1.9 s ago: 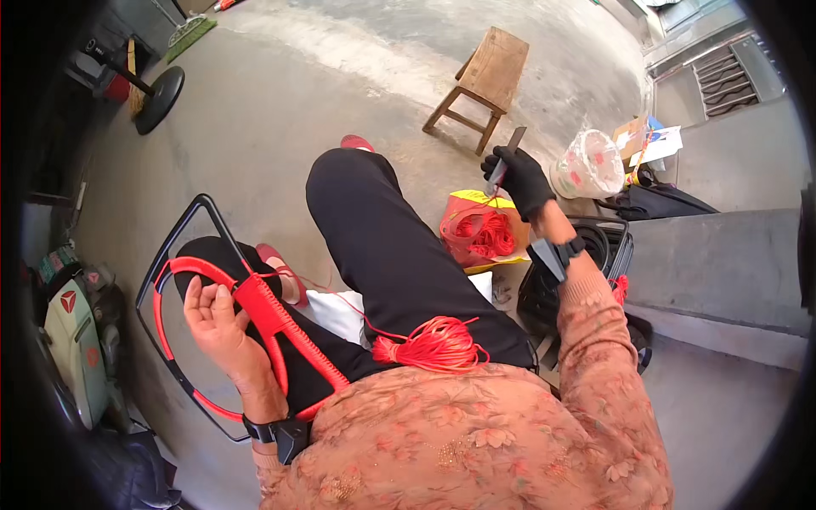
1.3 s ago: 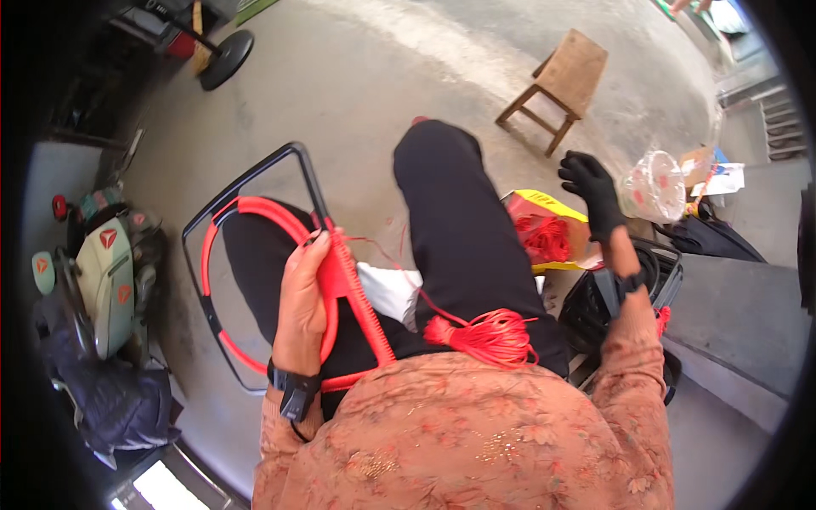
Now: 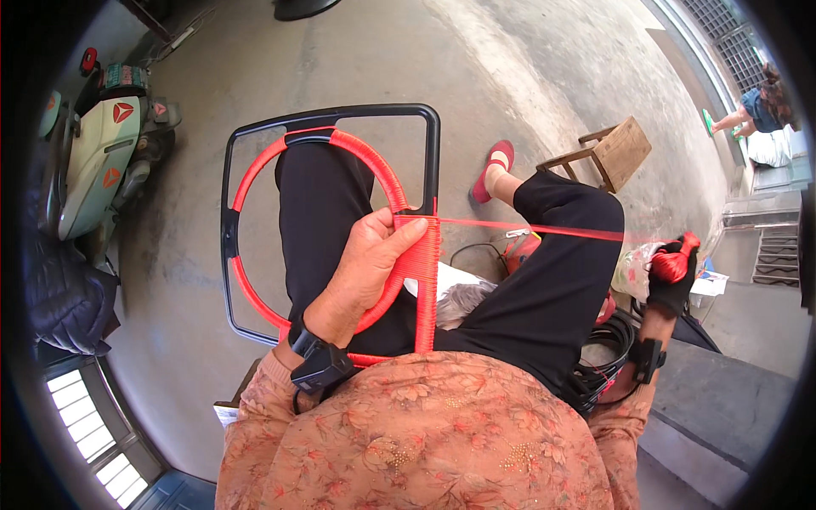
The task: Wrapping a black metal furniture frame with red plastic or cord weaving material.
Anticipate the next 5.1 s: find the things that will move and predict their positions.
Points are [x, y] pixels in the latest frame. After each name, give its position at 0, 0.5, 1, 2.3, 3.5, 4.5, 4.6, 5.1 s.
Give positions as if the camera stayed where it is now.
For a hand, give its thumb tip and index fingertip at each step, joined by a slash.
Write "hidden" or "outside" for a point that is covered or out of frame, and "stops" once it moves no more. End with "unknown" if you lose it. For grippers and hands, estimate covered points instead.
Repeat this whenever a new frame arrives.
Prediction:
black metal frame with red-wrapped ring: [331, 236] [340, 228] [335, 229] [322, 235] [314, 233] stops
bundle of red plastic cord: [672, 261] [499, 276] [379, 226] [660, 233] [467, 263] [475, 221] [477, 218] [487, 217]
left hand: [424, 222]/[429, 219] [399, 208]/[417, 200] [384, 218]/[364, 184] [399, 214]/[407, 203] [377, 203]/[397, 204] [371, 206]/[388, 206] [371, 206]/[389, 207] [412, 230]/[411, 216]
right hand: [689, 257]/[678, 247] [509, 291]/[500, 258] [479, 177]/[493, 140] [679, 223]/[675, 211] [451, 237]/[435, 238] [482, 183]/[468, 199] [495, 172]/[477, 179] [496, 180]/[497, 197]

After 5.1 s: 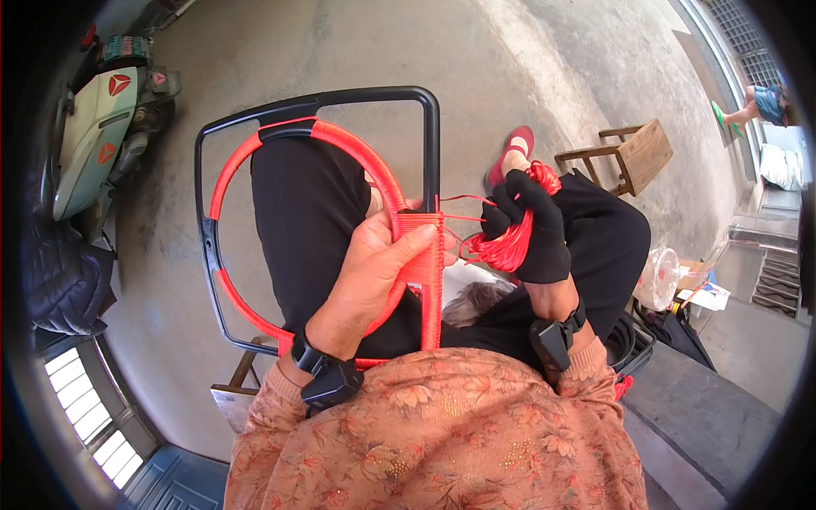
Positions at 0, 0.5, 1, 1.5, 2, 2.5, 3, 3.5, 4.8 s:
black metal frame with red-wrapped ring: [320, 227] [324, 230] [324, 229] [322, 227] [326, 231] [332, 235] [340, 227] [340, 229] [331, 229]
bundle of red plastic cord: [516, 223] [550, 197] [372, 173] [488, 176] [687, 195] [520, 176] [494, 165] [495, 170] [497, 255]
left hand: [432, 230]/[430, 211] [414, 210]/[413, 189] [381, 206]/[386, 183] [388, 202]/[403, 193] [409, 214]/[414, 209] [410, 215]/[412, 204] [414, 223]/[418, 206] stops
right hand: [529, 181]/[527, 199] [551, 155]/[545, 150] [465, 195]/[471, 181] [504, 194]/[505, 170] [619, 195]/[616, 172] [512, 143]/[505, 117] [466, 134]/[468, 124] [473, 137]/[472, 126] [480, 221]/[470, 217]

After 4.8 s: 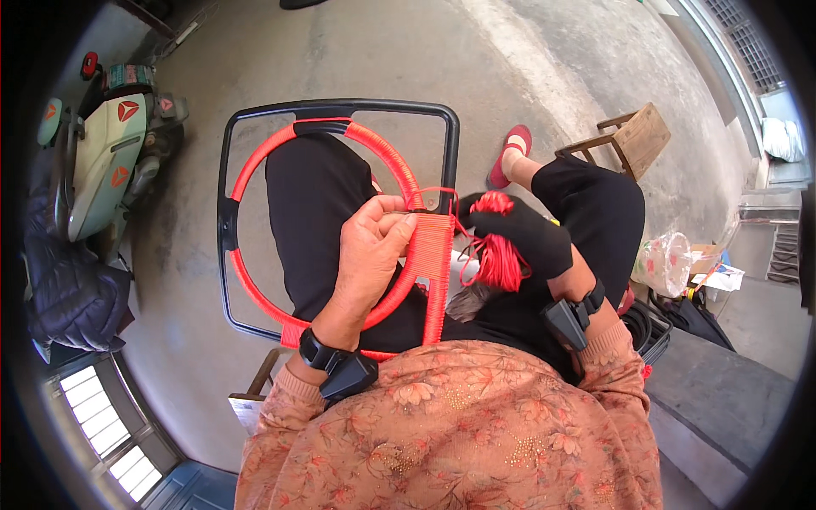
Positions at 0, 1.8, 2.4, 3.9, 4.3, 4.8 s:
bundle of red plastic cord: [496, 242] [509, 237] [519, 227] [462, 285] [382, 210] [501, 208]
left hand: [414, 216]/[413, 204] [437, 211]/[435, 200] [447, 211]/[439, 208] [412, 211]/[421, 201] [385, 211]/[371, 180] [405, 205]/[410, 194]
right hand: [477, 210]/[468, 208] [480, 222]/[481, 224] [514, 181]/[500, 187] [423, 259]/[417, 223] [490, 162]/[493, 132] [505, 211]/[512, 195]

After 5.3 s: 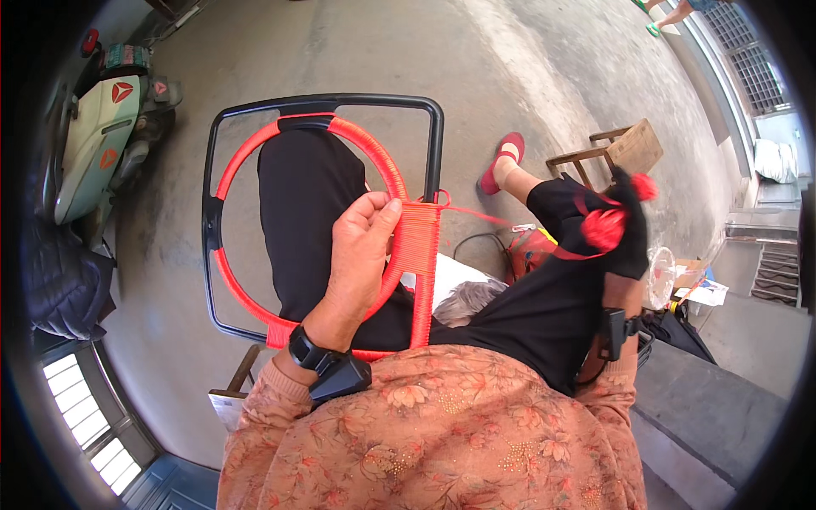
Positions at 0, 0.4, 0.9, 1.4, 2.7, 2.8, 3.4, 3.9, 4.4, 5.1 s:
black metal frame with red-wrapped ring: [323, 223] [320, 223] [322, 221] [326, 222] [250, 257] [251, 257] [318, 242] [338, 230] stops
bundle of red plastic cord: [615, 217] [484, 242] [505, 220] [502, 224] [518, 259] [521, 256] [543, 212] [407, 171] [365, 185] [586, 150]
left hand: [394, 200]/[403, 202] [392, 199]/[401, 208] [399, 202]/[417, 205] [422, 220]/[431, 206] [219, 261]/[261, 238] [220, 261]/[264, 239] [398, 208]/[408, 199] [411, 209]/[364, 158] [403, 210]/[403, 187] [411, 219]/[404, 210]
right hand: [602, 211]/[596, 195] [468, 218]/[450, 222] [522, 179]/[511, 186] [501, 191]/[501, 202] [534, 255]/[488, 235] [539, 252]/[493, 231] [563, 189]/[536, 184] [443, 192]/[414, 166] [429, 219]/[420, 196] [574, 228]/[576, 203]

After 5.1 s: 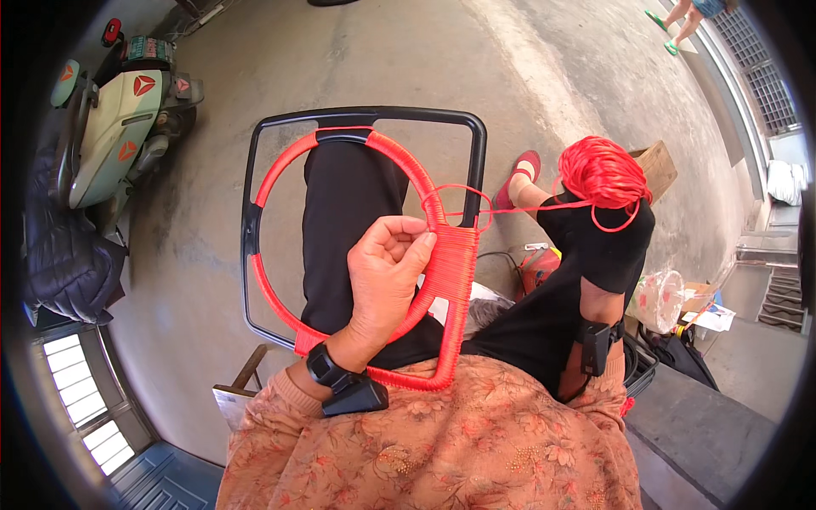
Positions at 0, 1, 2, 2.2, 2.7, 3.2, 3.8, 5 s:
bundle of red plastic cord: [602, 176] hidden [527, 241] [541, 236] [545, 228] [512, 231] [566, 228] [567, 236]
left hand: [430, 237]/[424, 228] [442, 243]/[436, 231] [431, 230]/[432, 226] [424, 223]/[430, 227] [424, 217]/[430, 224] [422, 218]/[429, 225] [424, 221]/[429, 228] [446, 218]/[453, 228]

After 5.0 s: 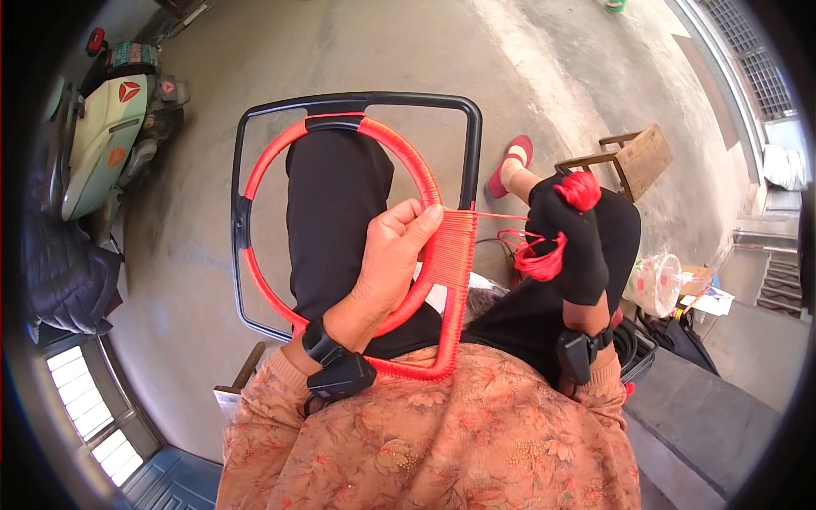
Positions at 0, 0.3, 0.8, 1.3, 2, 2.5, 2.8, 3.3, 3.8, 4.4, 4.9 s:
black metal frame with red-wrapped ring: [356, 232] [354, 231] [348, 230] [348, 234] [246, 262] [327, 247] [337, 252] [342, 255] [327, 237] [335, 236] [336, 238]
bundle of red plastic cord: [561, 223] [536, 230] [541, 231] [659, 227] [491, 325] [501, 270] [509, 275] [457, 166] [497, 279] [426, 173] [530, 193]
left hand: [435, 208]/[442, 218] [440, 202]/[454, 212] [419, 203]/[434, 214] [395, 200]/[412, 213] [211, 276]/[267, 223] [333, 229]/[356, 237] [378, 244]/[400, 247] [399, 249]/[421, 251] [419, 208]/[422, 210] [429, 212]/[426, 187] [423, 210]/[426, 210]
right hand: [543, 204]/[542, 203] [520, 209]/[519, 216] [543, 201]/[529, 202] [672, 228]/[666, 214] [498, 344]/[483, 300] [449, 294]/[459, 265] [472, 270]/[474, 248] [424, 163]/[436, 139] [499, 287]/[485, 254] [434, 172]/[453, 121] [520, 194]/[531, 155]

